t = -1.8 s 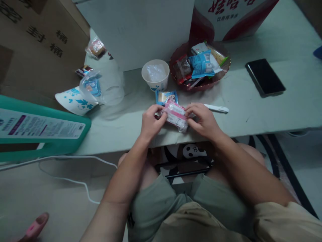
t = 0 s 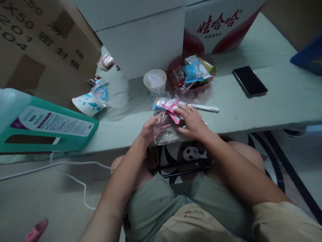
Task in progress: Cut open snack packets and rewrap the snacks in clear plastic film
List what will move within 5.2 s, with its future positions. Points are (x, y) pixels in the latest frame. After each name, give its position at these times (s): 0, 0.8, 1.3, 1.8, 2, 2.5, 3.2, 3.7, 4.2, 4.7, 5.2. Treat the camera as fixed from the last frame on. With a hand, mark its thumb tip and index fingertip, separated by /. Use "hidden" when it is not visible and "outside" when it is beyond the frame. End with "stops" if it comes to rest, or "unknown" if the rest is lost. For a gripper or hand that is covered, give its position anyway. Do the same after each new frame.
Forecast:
pink snack packet: (173, 109) (184, 92) (191, 82) (191, 87) (197, 82) stops
clear plastic film: (165, 130) (168, 123) (167, 122) (170, 123) (167, 122) (161, 122) (164, 123) (171, 117) (169, 124) (166, 122) (165, 118)
left hand: (161, 123)/(157, 125) (146, 113)/(145, 114) (145, 111)/(144, 112) (147, 112)/(146, 113) (146, 112)/(145, 113) (139, 111)/(139, 111) (145, 114)/(146, 116) (151, 125)/(145, 109) (157, 135)/(156, 122) (142, 108)/(143, 118) (144, 113)/(137, 106)

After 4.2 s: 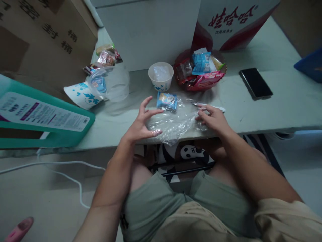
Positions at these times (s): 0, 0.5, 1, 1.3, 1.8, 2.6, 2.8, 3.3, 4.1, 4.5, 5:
clear plastic film: (175, 122) (173, 120) (172, 116) (172, 118) (173, 121) (176, 121) (175, 120) (175, 117) (173, 143) (184, 130) (181, 130)
left hand: (164, 133)/(162, 120) (148, 103)/(148, 114) (151, 109)/(142, 100) (141, 98)/(141, 104) (154, 108)/(151, 112) (161, 124)/(157, 124) (154, 116)/(150, 119) (151, 109)/(144, 102) (158, 127)/(157, 119) (162, 121)/(158, 108) (149, 116)/(148, 115)
right hand: (195, 111)/(197, 113) (196, 118)/(197, 113) (199, 116)/(198, 117) (201, 119)/(200, 119) (196, 119)/(196, 112) (197, 110)/(200, 105) (197, 110)/(205, 92) (199, 107)/(203, 92) (179, 138)/(174, 131) (183, 126)/(188, 127) (183, 128)/(190, 128)

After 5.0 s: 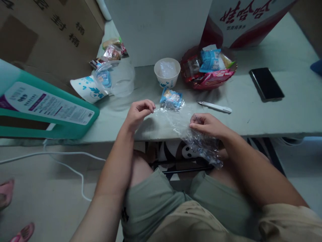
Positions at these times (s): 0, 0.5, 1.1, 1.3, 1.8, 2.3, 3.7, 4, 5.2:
clear plastic film: (185, 129) (184, 130) (183, 117) (181, 119) (184, 119) (186, 116) (182, 120) (182, 120) (180, 103)
left hand: (154, 113)/(152, 111) (161, 110)/(159, 112) (177, 117)/(175, 117) (173, 116)/(174, 112) (170, 116)/(173, 113) (172, 110)/(168, 111) (169, 115)/(173, 112) (174, 120)/(174, 114) (171, 108)/(169, 97)
right hand: (187, 127)/(194, 127) (185, 127)/(190, 127) (185, 120)/(191, 118) (186, 117)/(185, 113) (193, 115)/(190, 116) (207, 110)/(202, 106) (193, 116)/(189, 110) (194, 114)/(189, 119) (185, 108)/(190, 106)

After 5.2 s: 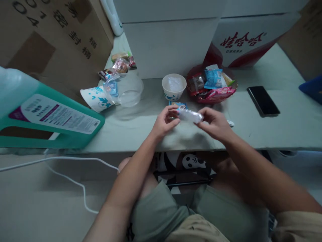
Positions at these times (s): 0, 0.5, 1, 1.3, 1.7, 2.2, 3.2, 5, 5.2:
white pen-shaped craft knife: (229, 123) (229, 123) (229, 123) (229, 123) (212, 115) (204, 114) (218, 115) (222, 115) (222, 115)
small blue snack packet: (179, 106) (179, 106) (179, 106) (179, 106) (180, 109) (178, 115) (178, 116) (187, 124) (187, 125)
clear plastic film: hidden hidden hidden (175, 112) (180, 110) (181, 116) (178, 115) (173, 122) (173, 122)
left hand: (181, 121)/(178, 110) (162, 107)/(162, 109) (158, 106)/(158, 109) (166, 110)/(166, 107) (174, 118)/(177, 108) (180, 117)/(173, 106) (179, 120)/(175, 110) (151, 108)/(150, 111) (159, 115)/(153, 126)
right hand: (194, 121)/(198, 120) (168, 91)/(167, 95) (161, 79)/(166, 82) (196, 111)/(194, 109) (213, 118)/(210, 113) (202, 115)/(195, 109) (218, 119)/(216, 115) (195, 137)/(189, 138) (194, 138)/(185, 133)

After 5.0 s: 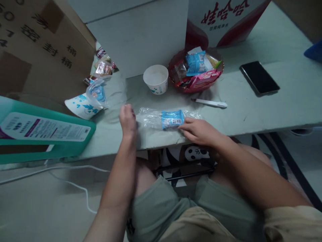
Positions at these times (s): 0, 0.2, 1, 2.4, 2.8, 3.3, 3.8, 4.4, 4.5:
small blue snack packet: (173, 119) (173, 119) (184, 112) (181, 79) stops
clear plastic film: (156, 119) (158, 119) (172, 121) (160, 117) (158, 117) (155, 114) (157, 116) (173, 116) (173, 116)
left hand: (134, 108)/(132, 111) (143, 114)/(139, 126) (162, 117)/(157, 122) (141, 110)/(140, 113) (143, 116)/(143, 120) (139, 114)/(140, 117) (134, 110)/(135, 113) (147, 109)/(147, 111) (146, 108)/(146, 110)
right hand: (183, 131)/(178, 133) (183, 131)/(175, 128) (179, 120)/(182, 113) (188, 66)/(189, 62) (176, 114)/(183, 99) (177, 116)/(182, 100) (178, 109)/(181, 111) (202, 92)/(199, 102) (203, 91)/(199, 101)

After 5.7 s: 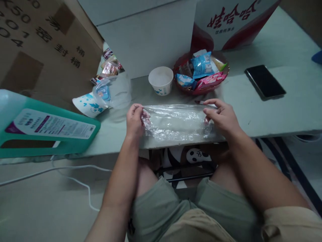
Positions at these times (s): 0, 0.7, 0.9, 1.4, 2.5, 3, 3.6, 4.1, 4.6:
clear plastic film: (176, 123) (177, 131) (177, 123) (180, 120) (178, 121) (175, 122) (174, 133) (176, 119) (175, 126)
left hand: (143, 106)/(141, 109) (160, 107)/(159, 107) (168, 115)/(158, 107) (152, 104)/(154, 106) (166, 112)/(156, 101) (168, 122)/(156, 103) (165, 122)/(162, 125) (170, 123)/(169, 122) (158, 114)/(162, 119)
right hand: (200, 110)/(201, 107) (178, 124)/(180, 126) (182, 116)/(185, 119) (183, 111)/(189, 115) (188, 108)/(195, 105) (185, 116)/(187, 109) (183, 120)/(183, 118) (181, 117)/(185, 117) (192, 114)/(187, 120)

